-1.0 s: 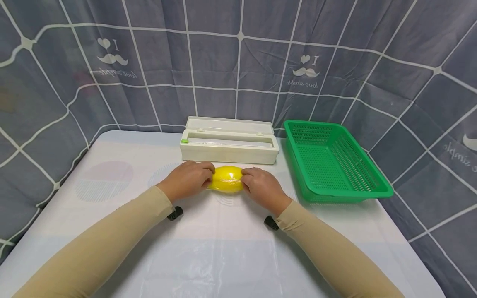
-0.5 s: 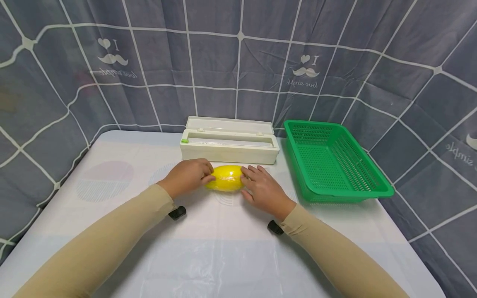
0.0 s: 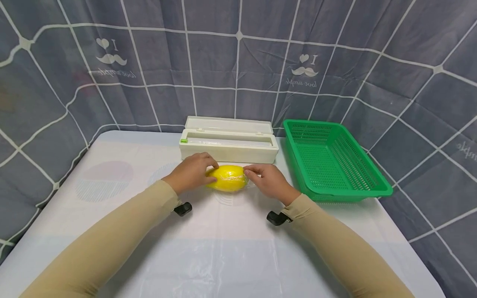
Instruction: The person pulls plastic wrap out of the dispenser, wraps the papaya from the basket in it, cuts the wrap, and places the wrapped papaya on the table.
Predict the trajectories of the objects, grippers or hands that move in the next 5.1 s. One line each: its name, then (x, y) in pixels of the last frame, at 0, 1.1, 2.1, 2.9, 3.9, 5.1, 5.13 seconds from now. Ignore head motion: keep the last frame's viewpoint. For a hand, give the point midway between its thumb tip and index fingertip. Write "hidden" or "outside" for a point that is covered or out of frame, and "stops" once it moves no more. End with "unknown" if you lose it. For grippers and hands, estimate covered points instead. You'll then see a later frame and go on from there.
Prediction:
left hand: (215, 176) (220, 178) (219, 176) (212, 178) (214, 181) (213, 191) (213, 192)
right hand: (241, 172) (232, 175) (236, 174) (240, 175) (241, 173) (228, 182) (228, 181)

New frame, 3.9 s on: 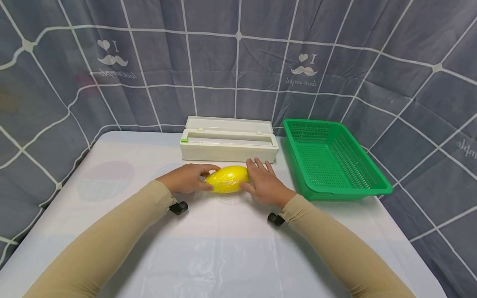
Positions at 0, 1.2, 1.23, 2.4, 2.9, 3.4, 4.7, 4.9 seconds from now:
left hand: (215, 180) (214, 190) (214, 191) (210, 211) (216, 209) (217, 211) (218, 191) (218, 191)
right hand: (241, 173) (228, 181) (228, 181) (225, 180) (223, 179) (225, 178) (221, 196) (224, 192)

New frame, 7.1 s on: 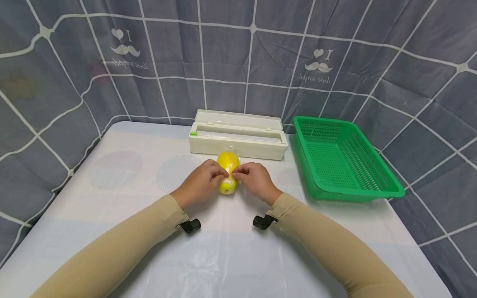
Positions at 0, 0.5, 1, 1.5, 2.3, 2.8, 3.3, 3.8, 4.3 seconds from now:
left hand: (222, 179) (220, 170) (221, 167) (223, 171) (219, 171) (219, 170) (222, 173) (226, 177) (230, 179)
right hand: (230, 176) (228, 175) (226, 167) (227, 170) (225, 172) (225, 172) (227, 173) (232, 175) (233, 170)

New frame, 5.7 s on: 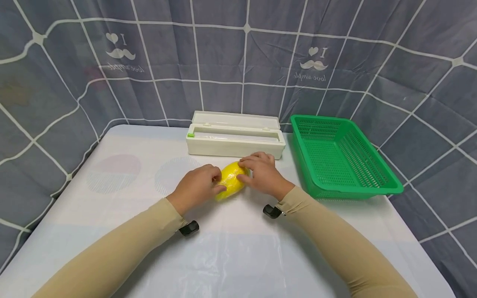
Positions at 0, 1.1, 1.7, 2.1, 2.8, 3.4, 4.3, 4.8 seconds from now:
left hand: (219, 187) (220, 171) (230, 184) (229, 197) (228, 191) (229, 186) (230, 180) (230, 177)
right hand: (235, 171) (242, 182) (241, 178) (239, 177) (237, 194) (235, 188) (239, 180) (235, 179)

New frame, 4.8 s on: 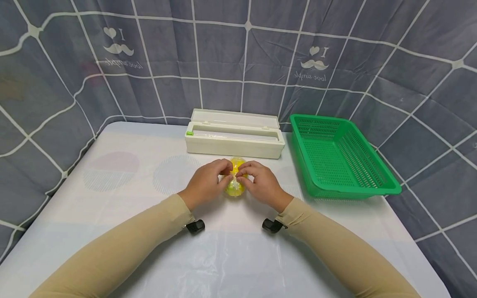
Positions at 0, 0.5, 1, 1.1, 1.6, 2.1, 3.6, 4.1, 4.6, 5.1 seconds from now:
right hand: (234, 179) (233, 179) (234, 172) (235, 172) (238, 172) (240, 175) (241, 165) (233, 174) (239, 174) (241, 180)

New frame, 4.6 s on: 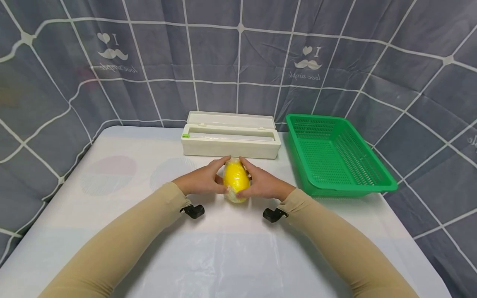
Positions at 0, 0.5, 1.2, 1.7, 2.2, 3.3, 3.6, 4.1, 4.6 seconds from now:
left hand: (227, 173) (226, 176) (226, 178) (227, 175) (226, 180) stops
right hand: (235, 175) (237, 180) (236, 181) (235, 182) (235, 185) (230, 180) stops

